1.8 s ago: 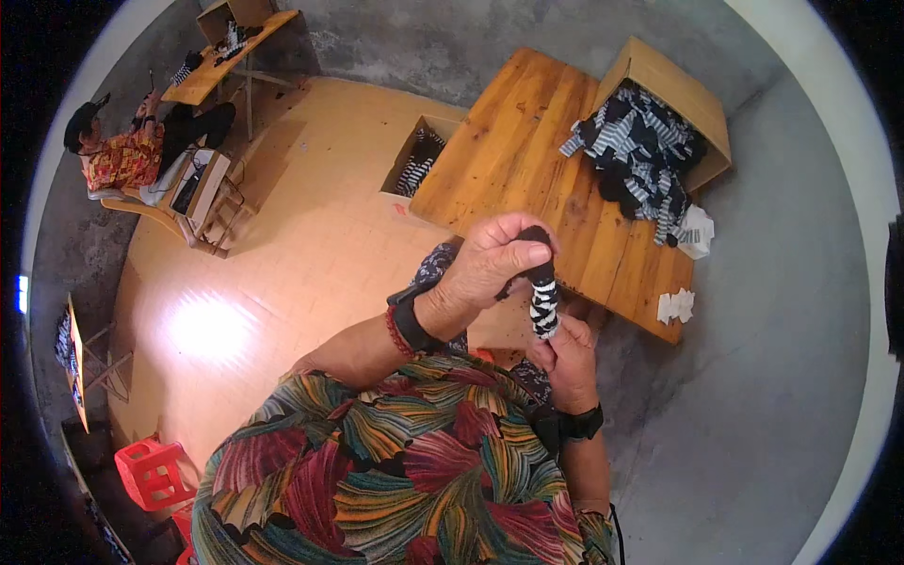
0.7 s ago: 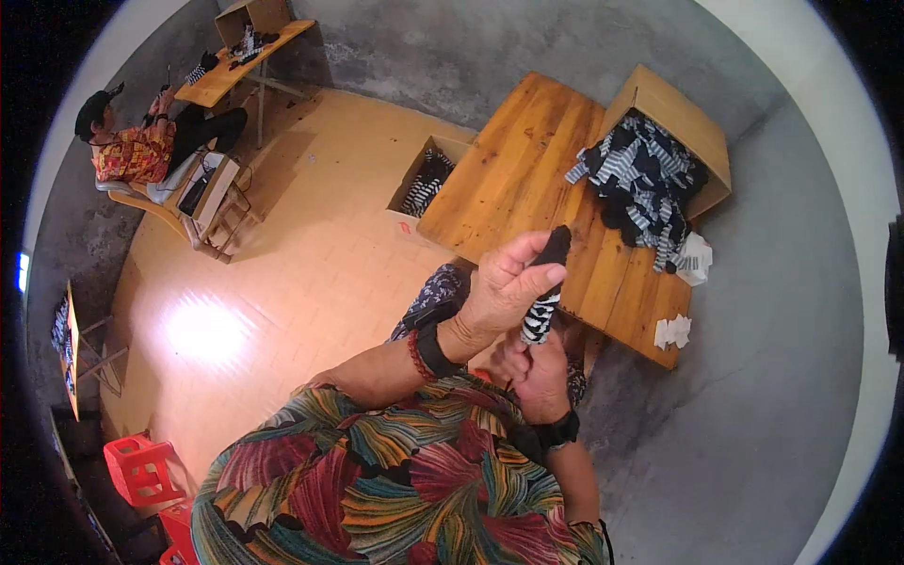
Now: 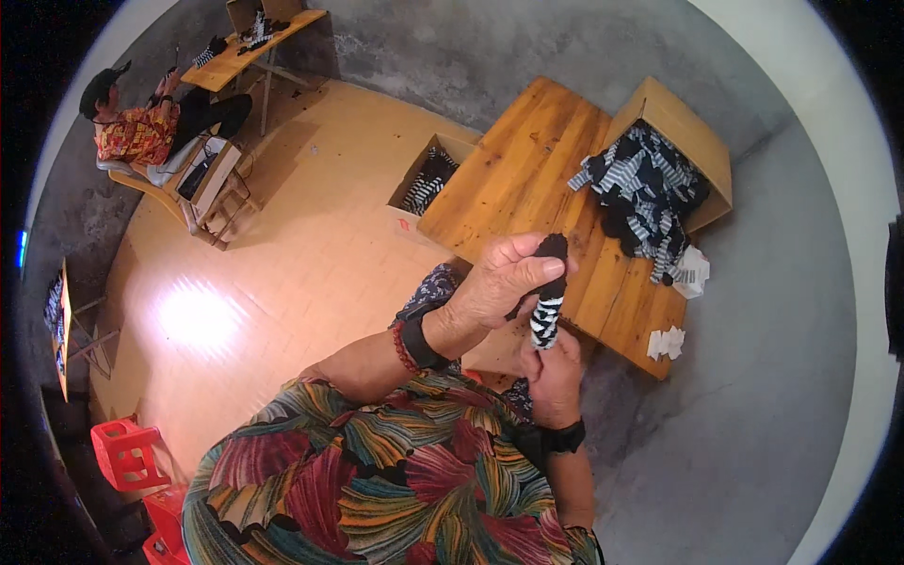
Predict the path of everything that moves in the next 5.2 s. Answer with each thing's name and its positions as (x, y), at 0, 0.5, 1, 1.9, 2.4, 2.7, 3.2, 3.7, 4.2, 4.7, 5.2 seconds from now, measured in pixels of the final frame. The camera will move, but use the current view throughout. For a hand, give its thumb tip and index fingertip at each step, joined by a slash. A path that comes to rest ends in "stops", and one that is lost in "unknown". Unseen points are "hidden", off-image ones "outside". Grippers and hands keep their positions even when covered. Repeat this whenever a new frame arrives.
black sock with white stripes: (551, 292) (534, 269) (526, 275) (548, 286) (543, 293) (556, 293) (553, 285) (541, 277) stops
left hand: (561, 265)/(567, 272) (545, 242)/(556, 244) (506, 223)/(524, 223) (572, 250)/(566, 248) (571, 266)/(566, 264) (564, 246)/(576, 244) (569, 249)/(572, 247) (532, 216)/(550, 243) (561, 238)/(559, 261) (541, 218)/(554, 225) (547, 222)/(560, 244)
right hand: (543, 329)/(530, 343) (527, 312)/(511, 330) (540, 322)/(530, 344) (557, 325)/(553, 334) (533, 325)/(525, 353) (552, 327)/(538, 349) (548, 326)/(534, 336) (552, 321)/(550, 338) (527, 320)/(516, 340) (542, 322)/(534, 330) (549, 324)/(541, 342)

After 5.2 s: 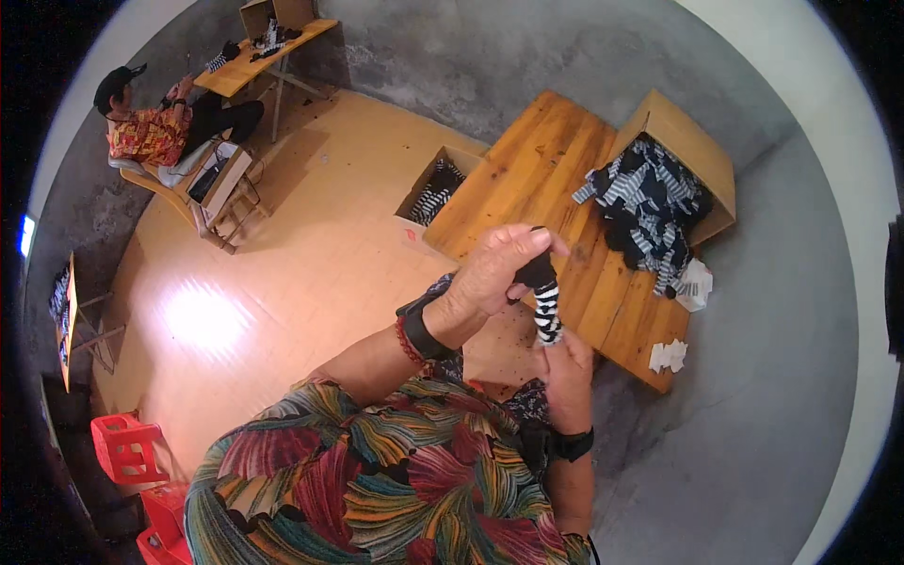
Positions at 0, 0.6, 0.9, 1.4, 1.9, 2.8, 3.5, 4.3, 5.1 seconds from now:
black sock with white stripes: (544, 285) (549, 291) (541, 287) (546, 288) (535, 283) (567, 288) (561, 292) (552, 292) (553, 308)
left hand: (546, 231)/(559, 254) (571, 254)/(570, 263) (541, 231)/(555, 245) (556, 245)/(563, 257) (521, 221)/(537, 243) (523, 271)/(521, 265) (531, 266)/(541, 270) (540, 274)/(555, 280) (576, 259)/(573, 267)
right hand: (548, 333)/(540, 351) (541, 331)/(529, 353) (546, 335)/(539, 353) (543, 328)/(532, 343) (550, 329)/(546, 324) (571, 338)/(557, 355) (564, 342)/(556, 354) (550, 333)/(536, 346) (552, 342)/(544, 357)

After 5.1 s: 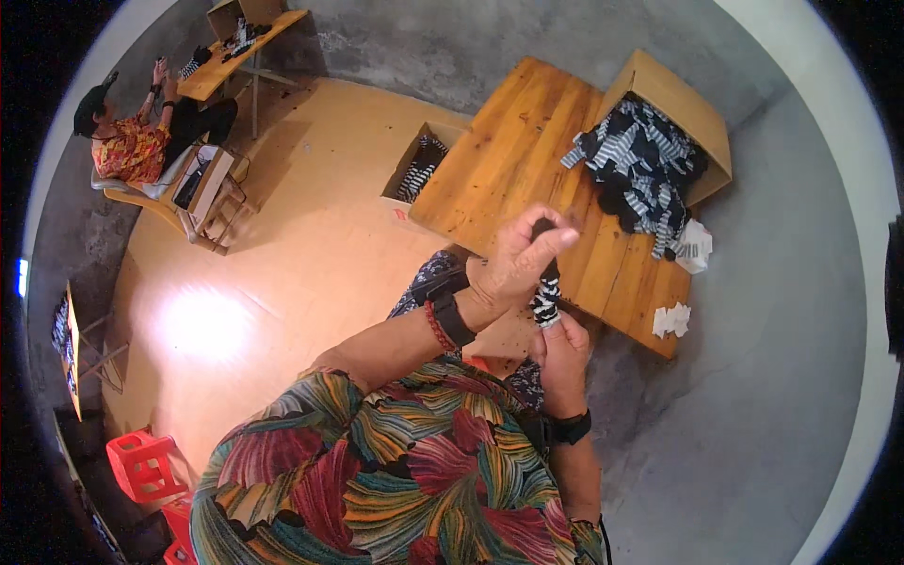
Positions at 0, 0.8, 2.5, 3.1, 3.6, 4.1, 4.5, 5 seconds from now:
black sock with white stripes: (547, 280) (544, 272) (529, 267) (532, 264) (528, 258) (535, 255) (527, 258) (526, 251)
left hand: (567, 226)/(564, 235) (557, 237)/(554, 256) (513, 204)/(537, 203) (526, 215)/(538, 219) (518, 214)/(530, 216) (508, 188)/(530, 174) (526, 196)/(542, 218) (525, 203)/(538, 219)
right hand: (550, 315)/(542, 332) (564, 313)/(567, 318) (541, 305)/(531, 321) (527, 301)/(516, 324) (529, 304)/(513, 323) (544, 304)/(535, 322) (533, 300)/(525, 317) (533, 295)/(521, 315)

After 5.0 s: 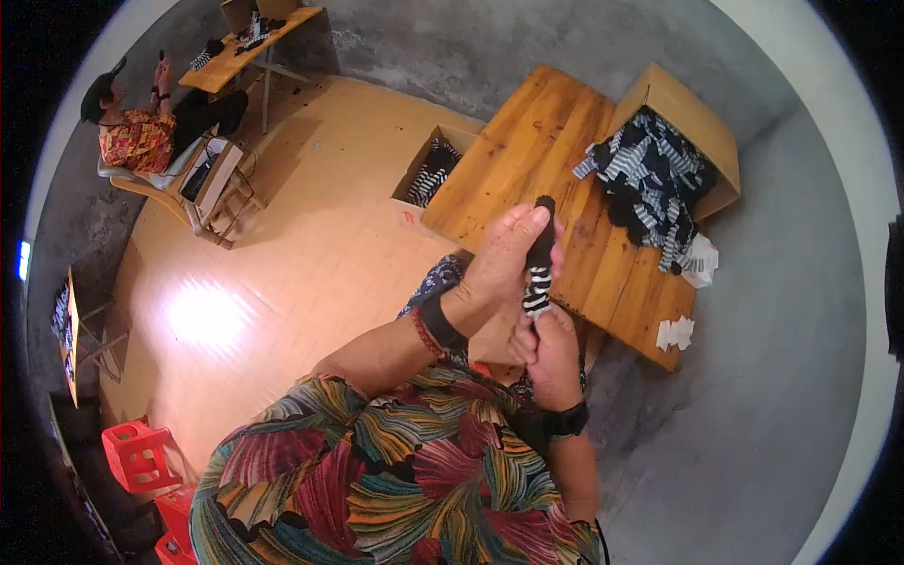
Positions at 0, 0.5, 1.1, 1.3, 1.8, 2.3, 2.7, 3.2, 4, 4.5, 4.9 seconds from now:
black sock with white stripes: (540, 261) (556, 283) (514, 232) (537, 272) (528, 301) (555, 306) (524, 306) (443, 240) hidden hidden hidden
thin dark stick with gold band: hidden (560, 348) (627, 354) (637, 310) (566, 278) (604, 273) (562, 242) (519, 323) (663, 352) (664, 268) (644, 273)
black sock with grey-white stripes: hidden hidden hidden hidden hidden hidden hidden (670, 250) (670, 250) (669, 247) (638, 269)
left hand: (543, 214)/(554, 230) (556, 254)/(561, 250) (517, 201)/(522, 202) (543, 239)/(546, 245) (553, 258)/(556, 268) (539, 272)/(554, 275) (532, 263)/(545, 274) (443, 197)/(458, 211) (385, 174)/(383, 176) (385, 197)/(385, 193) (542, 264)/(546, 258)
right hand: (544, 305)/(531, 324) (568, 325)/(554, 341) (602, 365)/(600, 377) (601, 328)/(602, 329) (537, 320)/(538, 310) (551, 298)/(550, 288) (533, 301)/(533, 284) (526, 347)/(523, 348) (645, 364)/(643, 365) (658, 270)/(658, 273) (632, 294)/(628, 297)

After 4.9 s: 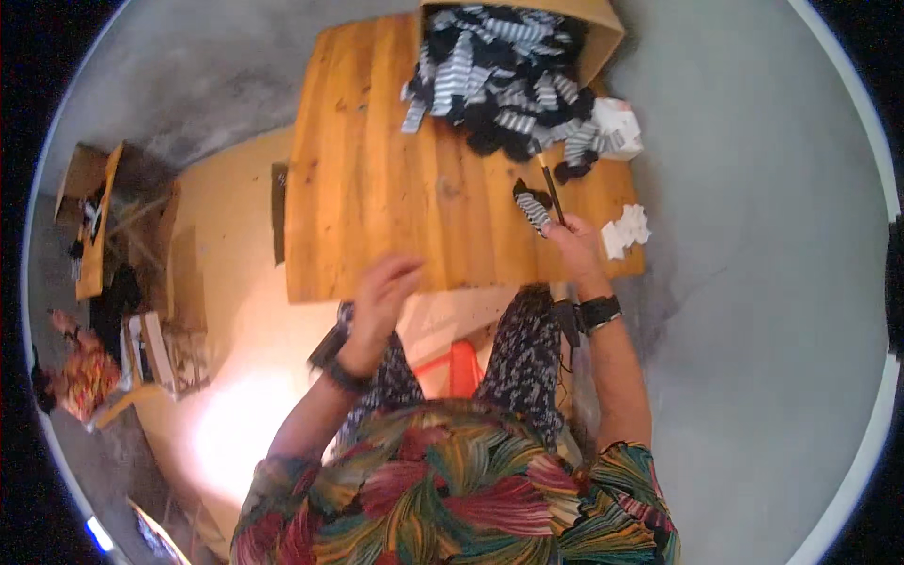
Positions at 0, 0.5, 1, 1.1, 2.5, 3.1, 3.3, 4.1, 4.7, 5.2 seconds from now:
thin dark stick with gold band: (552, 191) (447, 243) (408, 259) (408, 260) (422, 275) (414, 279) (412, 275) (414, 302) (421, 307) (422, 287)
black sock with grey-white stripes: (533, 208) (436, 316) (399, 336) (399, 335) (414, 363) (403, 352) (366, 326) (410, 371) (410, 363) (407, 355)
left hand: (412, 277)/(414, 265) (442, 289)/(443, 285) (411, 304)/(418, 302) (409, 303)/(416, 302) (413, 321)/(420, 321) (407, 323)/(410, 319) (406, 326)/(409, 324) (424, 343)/(419, 341) (421, 329)/(424, 332) (407, 338)/(417, 333)
right hand: (549, 225)/(547, 228) (457, 289)/(452, 292) (426, 303)/(428, 306) (425, 305)/(428, 307) (439, 321)/(440, 324) (423, 324)/(429, 329) (421, 320)/(419, 323) (426, 343)/(438, 350) (430, 334)/(434, 342) (438, 332)/(448, 330)

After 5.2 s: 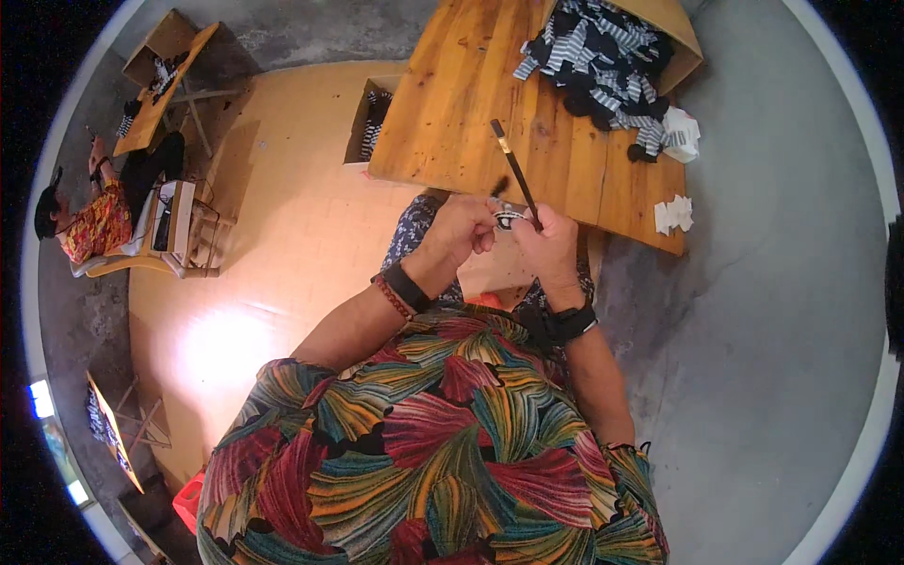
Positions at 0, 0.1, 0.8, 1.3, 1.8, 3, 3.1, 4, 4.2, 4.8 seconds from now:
thin dark stick with gold band: (518, 178) (516, 176) (520, 200) (504, 190) (489, 180) (499, 184) (494, 187) (516, 177) (505, 181) (481, 184)
black sock with grey-white stripes: (504, 212) (507, 217) (500, 248) (506, 220) (485, 225) (494, 221) (494, 221) (498, 229) (490, 224) (492, 224)
left hand: (490, 219)/(499, 218) (491, 222)/(500, 221) (498, 231)/(491, 228) (490, 232)/(500, 231) (472, 227)/(479, 225) (475, 212)/(480, 219) (474, 212)/(480, 219) (485, 213)/(493, 221) (481, 210)/(486, 217) (481, 207)/(484, 214)
right hand: (519, 222)/(527, 225) (521, 218)/(528, 220) (512, 239)/(516, 251) (503, 236)/(503, 246) (499, 224)/(506, 235) (498, 237)/(504, 245) (499, 238)/(508, 246) (507, 222)/(510, 231) (502, 224)/(500, 229) (500, 226)/(498, 221)

